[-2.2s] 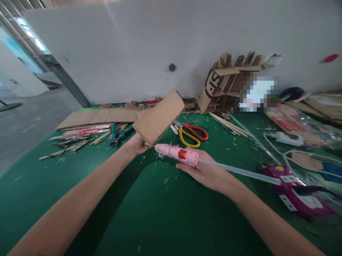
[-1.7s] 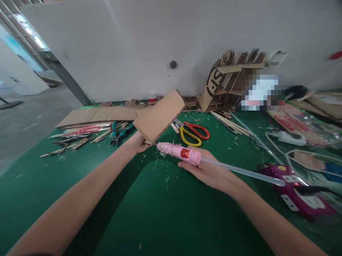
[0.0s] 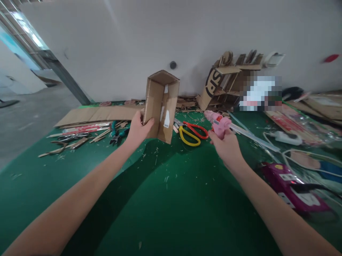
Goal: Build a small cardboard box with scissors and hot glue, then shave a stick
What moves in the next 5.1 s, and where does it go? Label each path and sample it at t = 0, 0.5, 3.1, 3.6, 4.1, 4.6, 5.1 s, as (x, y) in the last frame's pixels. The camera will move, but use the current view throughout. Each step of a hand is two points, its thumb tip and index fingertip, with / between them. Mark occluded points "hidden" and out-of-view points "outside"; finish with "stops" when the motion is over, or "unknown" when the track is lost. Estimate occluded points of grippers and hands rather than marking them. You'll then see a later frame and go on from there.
small cardboard box: (161, 107) (165, 108) (154, 108) (143, 104) (142, 100) (159, 85) (158, 92)
thin wooden stick: hidden hidden hidden hidden outside (182, 121) (188, 143)
thin wooden stick: hidden hidden hidden hidden outside (181, 123) (188, 144)
left hand: (154, 119)/(148, 119) (156, 120)/(150, 119) (152, 129)/(147, 128) (143, 123)/(139, 123) (144, 119)/(142, 121) (159, 103)/(158, 104) (156, 109)/(156, 112)
right hand: (209, 131)/(211, 131) (213, 128)/(216, 127) unknown

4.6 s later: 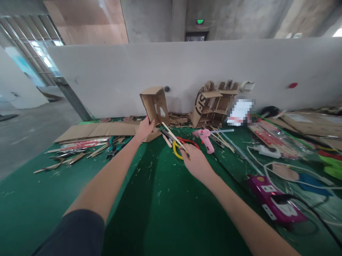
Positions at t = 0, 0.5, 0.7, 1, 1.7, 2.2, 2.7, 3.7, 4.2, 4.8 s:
small cardboard box: (155, 106) (154, 112) (158, 109) (169, 111) stops
thin wooden stick: (174, 137) (181, 158) (183, 160) (182, 156) (171, 154) (171, 150) (171, 150) (178, 158) (178, 158) (175, 158)
thin wooden stick: (174, 139) (182, 158) (183, 160) (183, 155) (172, 151) (170, 145) (171, 146) (172, 150) (172, 152) (168, 154)
left hand: (155, 121)/(154, 121) (152, 126)/(152, 128) (156, 123)/(156, 126) (167, 124)/(165, 121) (170, 150)/(171, 149) unknown
right hand: (183, 151)/(180, 152) (187, 160)/(188, 159) (190, 163)/(192, 164) (190, 162)/(188, 160) (175, 163)/(175, 155) (174, 167)/(171, 155) (175, 158)/(168, 155) unknown

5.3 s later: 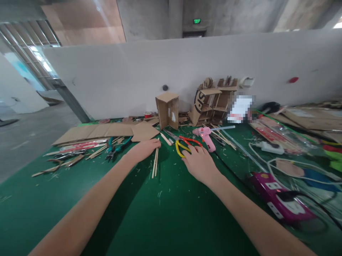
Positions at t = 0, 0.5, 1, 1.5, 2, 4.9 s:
thin wooden stick: (156, 159) (169, 149) (162, 147) (143, 137) (158, 147) (159, 139)
thin wooden stick: (154, 161) (165, 152) (153, 148) (152, 142) stops
left hand: (155, 146)/(159, 149) (161, 148)/(159, 147) (152, 148)/(149, 150) (140, 139)/(140, 137) (155, 128)/(158, 127) (160, 128)/(160, 113)
right hand: (183, 159)/(184, 153) (184, 157)/(183, 152) (183, 156)/(184, 153) (183, 156)/(185, 152) (222, 150)/(219, 149) (221, 129)/(215, 114)

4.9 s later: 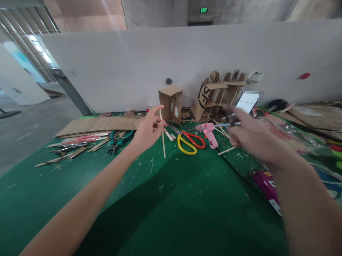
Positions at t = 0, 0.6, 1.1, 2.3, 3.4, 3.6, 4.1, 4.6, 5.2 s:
thin wooden stick: (162, 134) (159, 133) (160, 133) (164, 129) (166, 131) (169, 131) (170, 135) stops
slim dark craft knife: (233, 119) (181, 153) (182, 151) (183, 151) (181, 147) (182, 142) (175, 134) (174, 140) (174, 138)
left hand: (164, 123)/(163, 107) (159, 121)/(155, 107) (160, 121)/(157, 108) (166, 116)/(165, 103) (169, 114)/(168, 106) (171, 115)/(172, 107) (174, 115)/(175, 114) (172, 114)/(174, 114) (172, 112)/(176, 113)
right hand: (228, 125)/(221, 109) (186, 156)/(190, 159) (182, 152)/(190, 155) (189, 153)/(188, 153) (182, 149)/(184, 150) (180, 144)/(187, 147) (177, 133)/(185, 138) (176, 141)/(186, 145) (181, 140)/(182, 141)

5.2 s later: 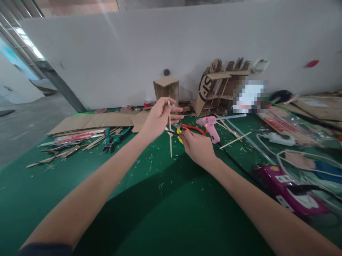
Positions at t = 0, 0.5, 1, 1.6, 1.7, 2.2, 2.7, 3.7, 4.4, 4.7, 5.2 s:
slim dark craft knife: (174, 133) (177, 134) (176, 133) (176, 145) (176, 146) (178, 137) (177, 139) (176, 136) (174, 147) (173, 150) (177, 137)
left hand: (171, 105)/(175, 105) (173, 106)/(177, 107) (174, 109)/(176, 104) (172, 111)/(175, 103) (172, 112)/(175, 104) (176, 113)/(179, 106) (172, 112)/(177, 104) (174, 112)/(178, 99) (171, 114)/(174, 104) (170, 114)/(173, 104) (177, 116)/(182, 105)
right hand: (182, 135)/(183, 136) (181, 142)/(185, 144) (181, 136)/(183, 138) (180, 147)/(183, 147) (178, 148)/(183, 148) (182, 140)/(186, 142) (181, 143)/(184, 143) (181, 140)/(183, 141) (177, 147)/(181, 147) (176, 150)/(181, 150) (182, 140)/(186, 142)

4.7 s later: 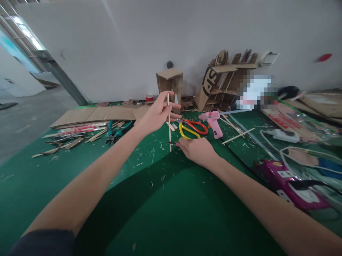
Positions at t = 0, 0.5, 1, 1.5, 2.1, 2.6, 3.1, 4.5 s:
slim dark craft knife: (174, 144) (179, 131) (178, 135) (174, 143) (178, 130) (177, 130) (177, 136) (174, 142)
left hand: (173, 106)/(176, 96) (181, 109)/(186, 97) (176, 107)/(180, 100) (170, 107)/(173, 100) (176, 110)/(178, 110) (174, 109)/(176, 113) (172, 109)/(175, 112) (174, 108)/(176, 96)
right hand: (178, 144)/(183, 144) (184, 134)/(187, 137) (180, 137)/(185, 139) (179, 143)/(184, 143) (182, 134)/(186, 136) (181, 133)/(184, 135) (179, 138)/(183, 139) (177, 140)/(182, 141)

